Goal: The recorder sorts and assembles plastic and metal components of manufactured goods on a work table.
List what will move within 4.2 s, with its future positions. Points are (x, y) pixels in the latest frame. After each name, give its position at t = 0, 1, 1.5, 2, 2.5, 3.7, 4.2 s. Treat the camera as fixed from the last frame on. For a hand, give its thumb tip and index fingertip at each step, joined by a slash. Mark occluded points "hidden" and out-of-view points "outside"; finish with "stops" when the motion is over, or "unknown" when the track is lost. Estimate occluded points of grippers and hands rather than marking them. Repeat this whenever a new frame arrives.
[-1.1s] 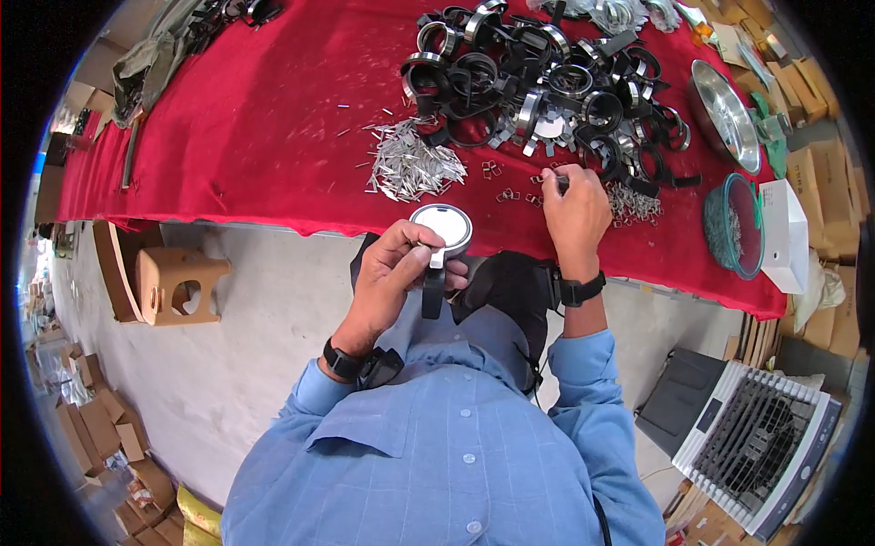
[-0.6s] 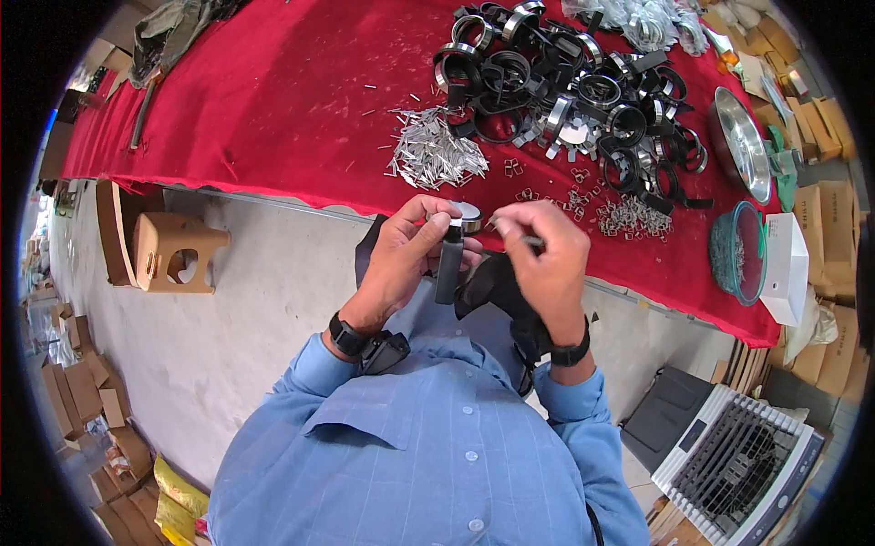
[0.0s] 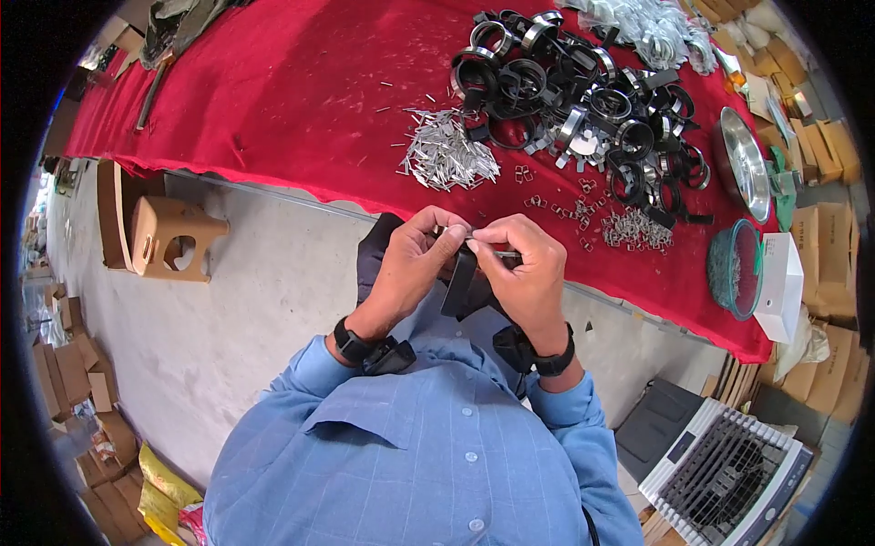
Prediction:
round steel lid assembly with black handle: (459, 248) (430, 245) (435, 237) (443, 231) (431, 237) (421, 195) (422, 201)
small dark metal tool: (507, 255) (493, 192) (491, 252) (490, 249) hidden (479, 233) hidden
thin metal hinge pin: hidden (479, 186) (448, 228) hidden hidden hidden hidden
left hand: (458, 228)/(462, 228) (421, 232)/(431, 219) (428, 233)/(435, 213) (434, 234)/(437, 214) (428, 234)/(432, 213) (440, 243)/(428, 213) (447, 245)/(446, 220)
right hand: (483, 243)/(485, 231) (491, 198)/(495, 186) (469, 241)/(468, 227) (466, 235)/(474, 208) (451, 237)/(450, 211) (455, 241)/(476, 225) (435, 251)/(455, 241)

